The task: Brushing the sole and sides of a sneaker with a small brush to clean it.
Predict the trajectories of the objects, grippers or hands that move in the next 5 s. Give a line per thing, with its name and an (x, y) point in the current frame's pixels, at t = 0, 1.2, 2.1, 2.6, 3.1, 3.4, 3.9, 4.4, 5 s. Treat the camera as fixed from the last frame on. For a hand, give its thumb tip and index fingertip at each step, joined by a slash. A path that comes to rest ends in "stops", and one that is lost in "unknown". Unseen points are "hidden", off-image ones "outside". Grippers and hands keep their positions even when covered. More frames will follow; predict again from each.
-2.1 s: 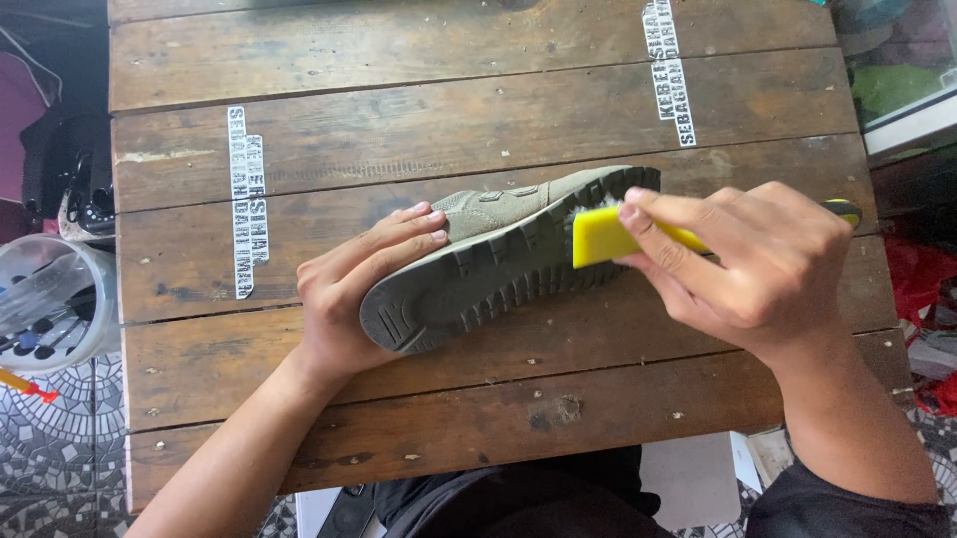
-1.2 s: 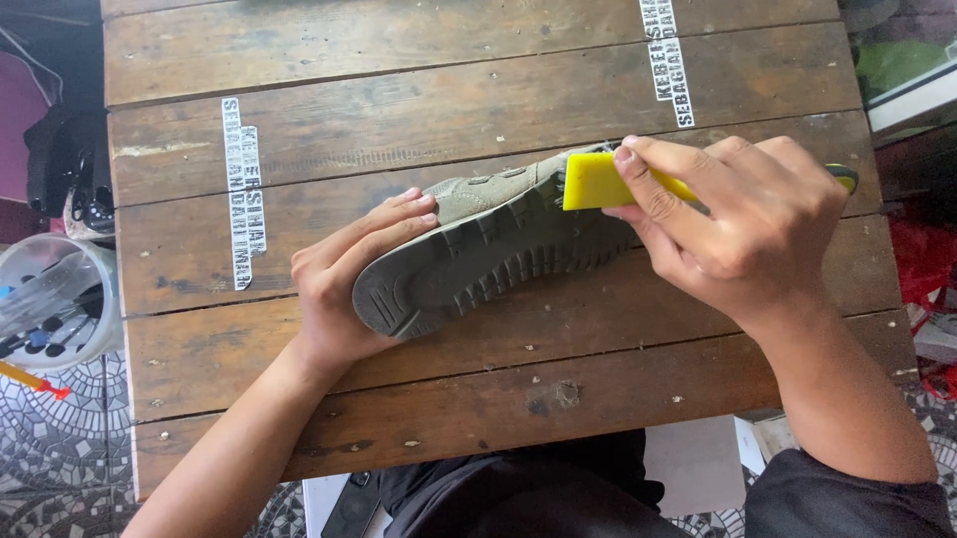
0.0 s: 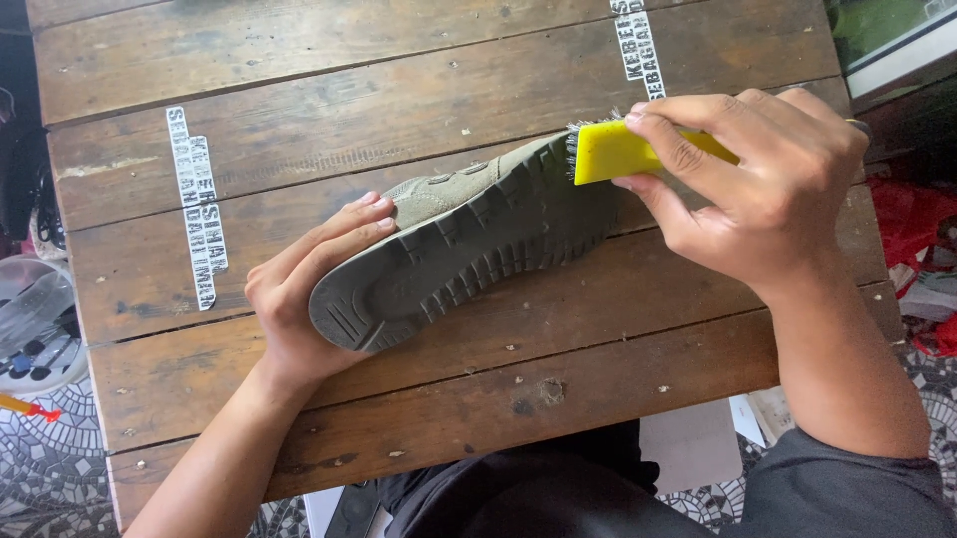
grey suede sneaker: (462, 239) (457, 236) (442, 239) (443, 238) stops
small yellow brush with black grip: (673, 148) (624, 214) (619, 211) (623, 205) (629, 212) (630, 211) (617, 206) (622, 206) (619, 197)
right hand: (616, 141)/(633, 125) (588, 230)/(575, 196) (593, 222)/(577, 190) (602, 208)/(579, 184) (597, 212)/(582, 194) (599, 212)/(582, 194) (583, 216)/(571, 190) (583, 217)/(572, 186) (575, 220)/(568, 184)

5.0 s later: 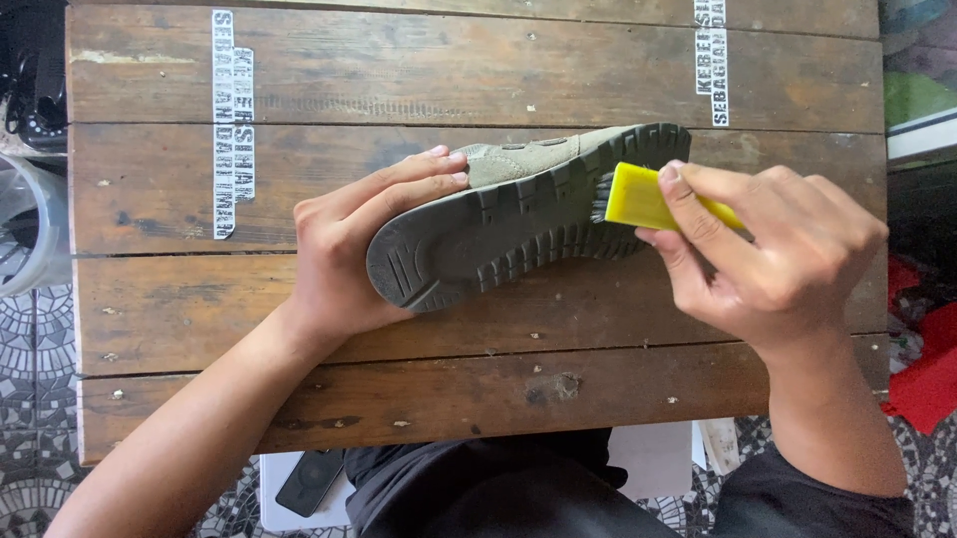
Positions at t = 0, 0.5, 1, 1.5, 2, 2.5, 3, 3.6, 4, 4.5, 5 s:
grey suede sneaker: (523, 212) (525, 214) (528, 219) (525, 216) (528, 208) (529, 214) (520, 218) (528, 218) (527, 225) (507, 194) (505, 196)
small yellow brush with black grip: (700, 206) (690, 222) (674, 244) (690, 220) (733, 186) (688, 226) (716, 198) (695, 216) (763, 167) (742, 158) (672, 284)
left hand: (475, 259)/(462, 188) (473, 260)/(462, 190) (471, 266)/(465, 193) (472, 274)/(460, 197) (467, 255)/(458, 192) (470, 258)/(459, 192) (470, 293)/(461, 199) (468, 280)/(466, 202) (444, 260)/(475, 223) (450, 277)/(486, 263) (424, 259)/(462, 219)
right hand: (647, 221)/(648, 184) (635, 231)/(639, 193) (622, 245)/(626, 205) (632, 223)/(641, 186) (662, 193)/(683, 157) (634, 225)/(645, 192) (659, 194)/(686, 154) (643, 209)/(671, 181) (701, 171)/(749, 124) (682, 160)/(721, 122) (602, 313)/(608, 251)

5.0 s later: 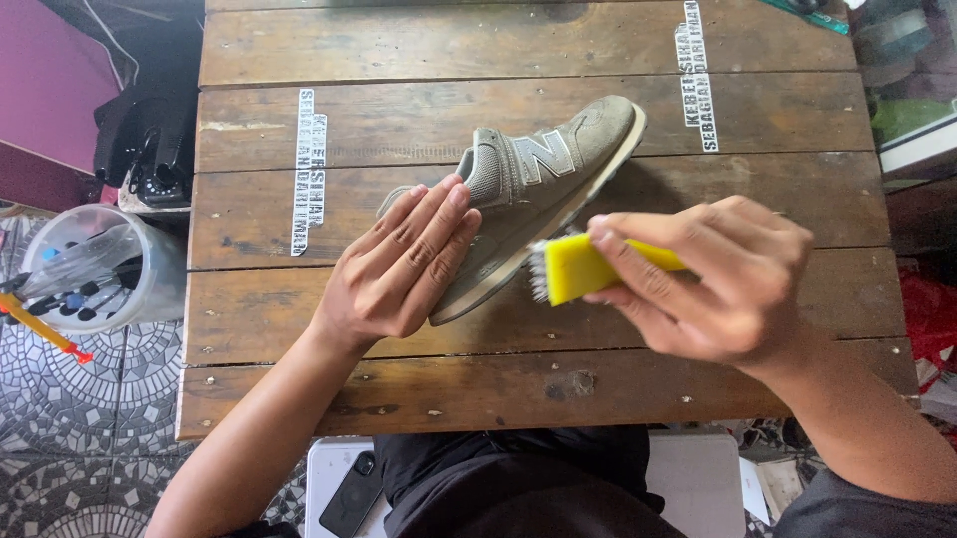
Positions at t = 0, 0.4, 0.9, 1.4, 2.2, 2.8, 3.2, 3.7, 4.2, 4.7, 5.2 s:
grey suede sneaker: (510, 202) (522, 219) (522, 210) (523, 207) (529, 218) (533, 222) (528, 250) (518, 248) (493, 179) (454, 167) (467, 163)
small yellow brush with black grip: (639, 257) (541, 317) (624, 252) (681, 175) (652, 211) (766, 92) (776, 101) (754, 111) (752, 112) (737, 117) (654, 182)
left hand: (448, 249)/(477, 219) (455, 288)/(490, 251) (460, 275)/(495, 249) (466, 261)/(492, 241) (482, 282)/(507, 265) (449, 264)/(469, 281) (436, 263)/(446, 249) (560, 260)/(461, 223) (506, 147)/(457, 132) (471, 208)/(434, 113) (503, 182)/(463, 102)
right hand: (587, 285)/(586, 233) (490, 336)/(498, 302) (573, 265)/(583, 225) (629, 183)/(645, 149) (601, 230)/(622, 184) (714, 100)/(729, 73) (720, 105)/(753, 58) (707, 117)/(733, 73) (711, 122)/(734, 72) (702, 129)/(719, 81) (613, 183)/(618, 150)

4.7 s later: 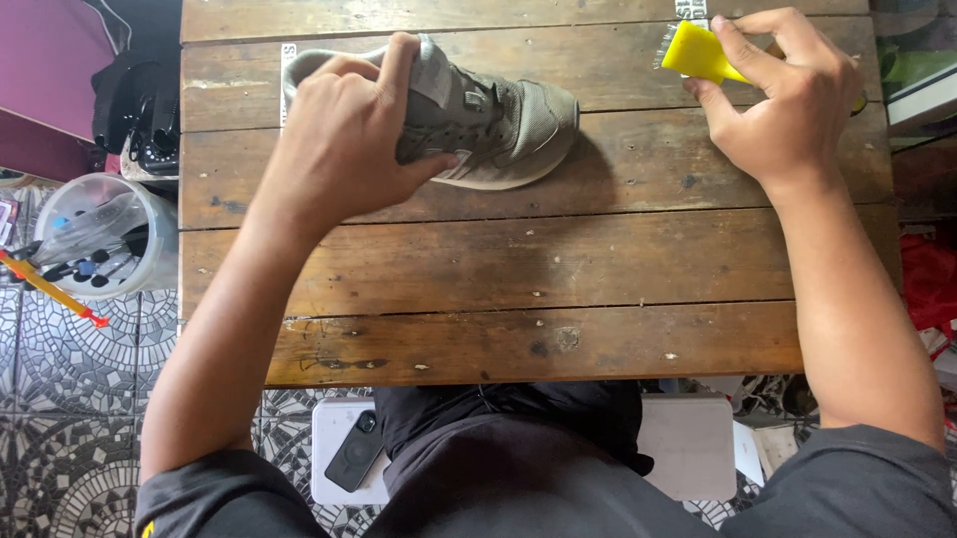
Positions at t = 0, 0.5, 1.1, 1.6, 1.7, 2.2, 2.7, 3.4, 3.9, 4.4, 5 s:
grey suede sneaker: (434, 120) (447, 115) (449, 119) (448, 115) (448, 114) (451, 118) (448, 115) (456, 109) (495, 136) (490, 134) (501, 158)
small yellow brush with black grip: (733, 64) (638, 133) (591, 160) (687, 65) (645, 104) (587, 155) (633, 116) (615, 124) (548, 223) (595, 161) (672, 62)
left hand: (453, 164)/(410, 62) (484, 136)/(440, 50) (482, 159)/(455, 73) (480, 150)/(447, 73) (480, 152)/(448, 73) (481, 161)/(460, 83) (479, 156)/(458, 92) (441, 188)/(378, 164) (458, 183)/(421, 176) (451, 183)/(398, 197) (459, 205)/(389, 206)
right hand: (696, 79)/(713, 25) (597, 135)/(599, 98) (559, 161)/(564, 161) (643, 67)/(639, 42) (593, 105)/(601, 84) (552, 156)/(560, 156) (581, 116)/(588, 95) (570, 125)/(569, 106) (513, 215)/(497, 209) (556, 163)/(550, 149) (637, 72)/(643, 43)

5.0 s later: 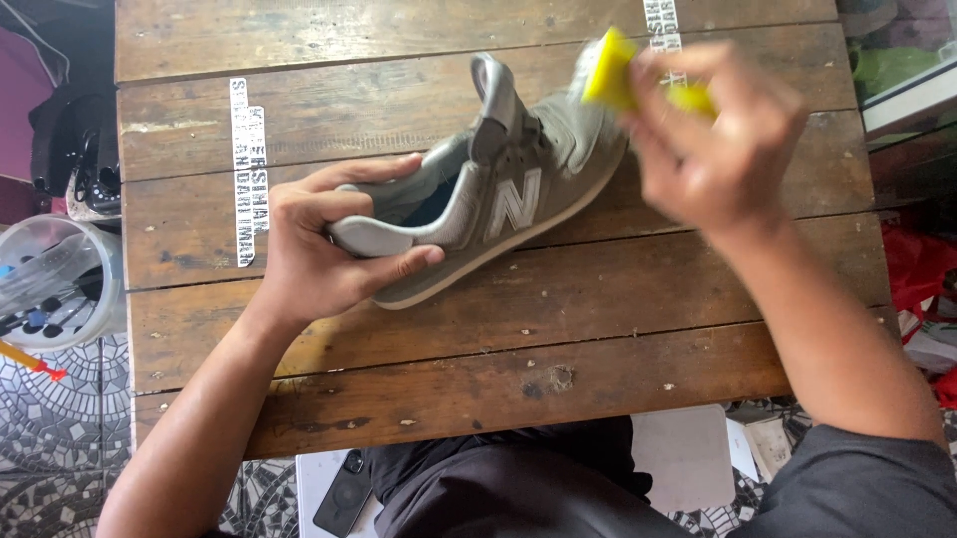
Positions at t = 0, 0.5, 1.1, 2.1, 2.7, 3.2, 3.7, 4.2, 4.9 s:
grey suede sneaker: (481, 197) (478, 187) (472, 183) (464, 178) (466, 177) (468, 179) (472, 183) (455, 165) (454, 171)
small yellow brush with black grip: (658, 87) (583, 211) (677, 74) (647, 126) (666, 68) (613, 163) (687, 60) (616, 139) (476, 296)
left hand: (440, 251)/(362, 257) (434, 253)/(360, 256) (428, 245)/(352, 246) (424, 234)/(355, 239) (426, 236)/(363, 239) (428, 244)/(349, 247) (425, 245)/(348, 245) (410, 215)/(386, 203) (410, 212)/(378, 216)
right hand: (622, 97)/(626, 67) (546, 217)/(549, 193) (633, 93)/(638, 63) (607, 150)/(609, 112) (635, 78)/(634, 54) (573, 176)/(577, 142) (646, 80)/(650, 59) (578, 142)/(576, 112) (437, 308)/(423, 278)

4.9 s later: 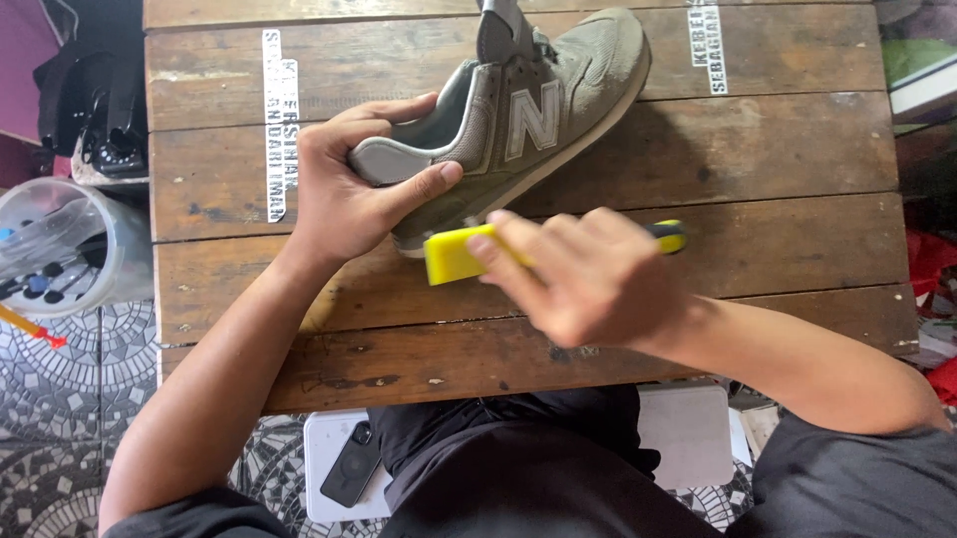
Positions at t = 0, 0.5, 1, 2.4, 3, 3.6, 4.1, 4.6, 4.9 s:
grey suede sneaker: (502, 126) (510, 132) (503, 126) (510, 141) (510, 130) (484, 134) (486, 115) (432, 132) (418, 148)
small yellow brush with black grip: (523, 248) (596, 206) (711, 115) (772, 30) (777, 30) (783, 43) (776, 55) (745, 74) (741, 75)
left hand: (457, 165)/(422, 170) (469, 179)/(427, 180) (459, 168)/(431, 164) (457, 178)/(433, 160) (461, 175)/(418, 178) (484, 164)/(456, 179) (599, 159)/(513, 190) (585, 180)/(505, 176) (613, 143)/(516, 150)
right hand: (481, 261)/(475, 227) (560, 199)/(553, 174) (665, 104)/(707, 92) (729, 26)/(738, 21) (743, 27)/(764, 23) (738, 46)/(752, 25) (731, 59)/(747, 41) (708, 79)/(722, 59) (708, 82)/(718, 62)

